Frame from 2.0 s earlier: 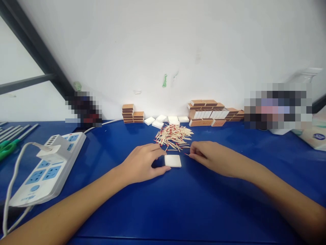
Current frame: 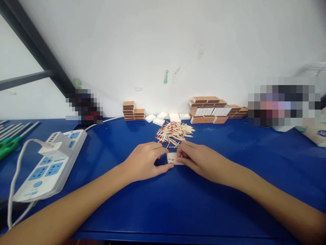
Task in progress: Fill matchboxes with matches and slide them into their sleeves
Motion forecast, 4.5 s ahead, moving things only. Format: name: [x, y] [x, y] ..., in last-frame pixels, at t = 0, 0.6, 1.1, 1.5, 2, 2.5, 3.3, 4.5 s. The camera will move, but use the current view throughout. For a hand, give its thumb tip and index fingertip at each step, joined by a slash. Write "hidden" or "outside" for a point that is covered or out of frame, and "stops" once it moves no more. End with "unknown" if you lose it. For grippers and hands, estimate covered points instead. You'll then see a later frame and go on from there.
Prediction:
white matchbox tray: [175, 159] [179, 165] [178, 162] [177, 162] [178, 162] [175, 157] [177, 159] [176, 160]
red-tipped match: hidden hidden [190, 144] [191, 143] [189, 146] [182, 150] [177, 161] hidden
left hand: [172, 165]/[168, 157] [176, 171]/[173, 160] [174, 169]/[172, 158] [174, 169]/[171, 158] [174, 169]/[172, 158] [172, 164]/[169, 155] stops
right hand: [178, 157]/[181, 160] [185, 149]/[189, 148] [195, 144]/[199, 149] [196, 143]/[202, 146] [191, 143]/[195, 148] [185, 150]/[188, 155] [181, 162]/[188, 166] [186, 141]/[191, 143]

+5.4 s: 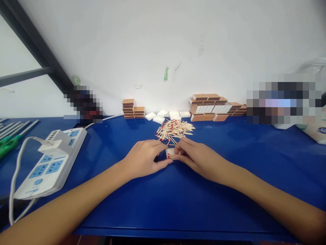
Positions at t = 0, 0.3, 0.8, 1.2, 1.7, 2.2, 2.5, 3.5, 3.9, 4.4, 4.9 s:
white matchbox tray: [174, 154] [175, 157] [175, 158] [174, 157] [173, 156] [176, 159] [178, 163] [174, 158] [180, 171] [180, 166] [178, 166]
red-tipped match: hidden hidden hidden hidden hidden [175, 137] [173, 141] [172, 157] hidden hidden hidden
left hand: [171, 160]/[167, 153] [172, 163]/[169, 154] [172, 165]/[168, 156] [171, 164]/[167, 156] [170, 162]/[165, 154] [172, 166]/[168, 157] [174, 170]/[170, 160] [171, 164]/[165, 156] [176, 177]/[171, 167] [176, 173]/[171, 164] [175, 172]/[171, 164]
right hand: [175, 154]/[178, 156] [182, 145]/[185, 145] [177, 147]/[179, 148] [176, 146]/[178, 148] [180, 143]/[180, 146] [176, 139]/[179, 144] [175, 140]/[179, 143] [177, 154]/[181, 159] [171, 148]/[171, 151] [173, 143]/[175, 146] [171, 142]/[176, 143]

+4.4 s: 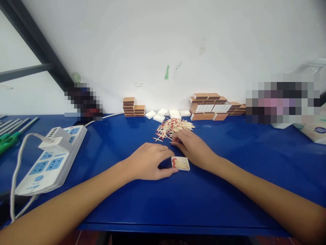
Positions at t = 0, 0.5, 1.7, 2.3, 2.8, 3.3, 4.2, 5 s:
white matchbox tray: [180, 163] [179, 163] [175, 156] stops
red-tipped match: hidden [169, 141] [184, 147] [185, 146] [183, 146] [178, 148] hidden hidden
left hand: [176, 170]/[171, 161] [176, 169]/[171, 161] [172, 162]/[169, 153] [171, 161]/[168, 152] stops
right hand: [174, 141]/[175, 144] [172, 140]/[176, 141] [189, 144]/[192, 147] [187, 146]/[190, 145] [186, 146]/[187, 146] [181, 146]/[183, 149] [184, 139]/[189, 141] [180, 138]/[180, 141]

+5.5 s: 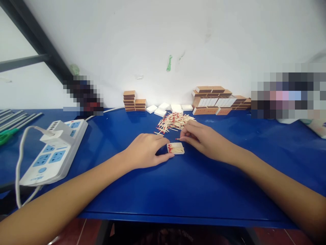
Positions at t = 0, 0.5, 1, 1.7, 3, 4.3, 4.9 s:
red-tipped match: [179, 139] [177, 144] [180, 145] [180, 139] [175, 147] hidden hidden
right hand: [182, 135]/[184, 138] [181, 138]/[182, 143] [183, 147]/[188, 149] [185, 137]/[186, 137] [180, 144]/[183, 147] [183, 131]/[187, 133] [192, 131]/[194, 135]

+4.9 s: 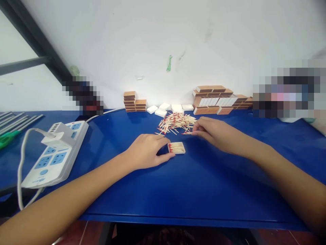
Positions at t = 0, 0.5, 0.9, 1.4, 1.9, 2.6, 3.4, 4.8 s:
red-tipped match: [187, 133] [176, 146] [176, 147] hidden hidden hidden hidden hidden
red-tipped match: hidden hidden hidden [186, 133] [186, 133] [186, 133] [176, 145] hidden
right hand: [194, 131]/[196, 134] [182, 144]/[182, 147] [180, 143]/[182, 147] [188, 131]/[190, 133] [184, 137]/[186, 140] [190, 132]/[193, 136] [180, 141]/[182, 144] [179, 144]/[183, 147]

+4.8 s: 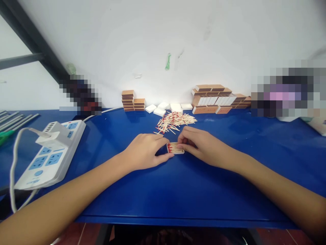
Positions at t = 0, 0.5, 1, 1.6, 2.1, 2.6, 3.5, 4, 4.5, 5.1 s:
red-tipped match: hidden [177, 139] [177, 139] hidden hidden [173, 132] [182, 140] [177, 144] [176, 145] hidden
left hand: [173, 155]/[167, 147] [172, 154]/[168, 147] [172, 154]/[169, 146] [172, 155]/[168, 146] [172, 151]/[169, 143] [173, 152]/[167, 145] [177, 155]/[170, 141] [174, 153]/[172, 143] [174, 152]/[171, 144] [175, 154]/[173, 147]
right hand: [177, 144]/[181, 147] [181, 139]/[178, 139] [182, 139]/[176, 141] [190, 138]/[177, 138] [180, 133]/[181, 137] [175, 132]/[178, 133] [186, 137]/[190, 141] [182, 142]/[184, 145] [180, 145]/[183, 148] [178, 147]/[177, 148]

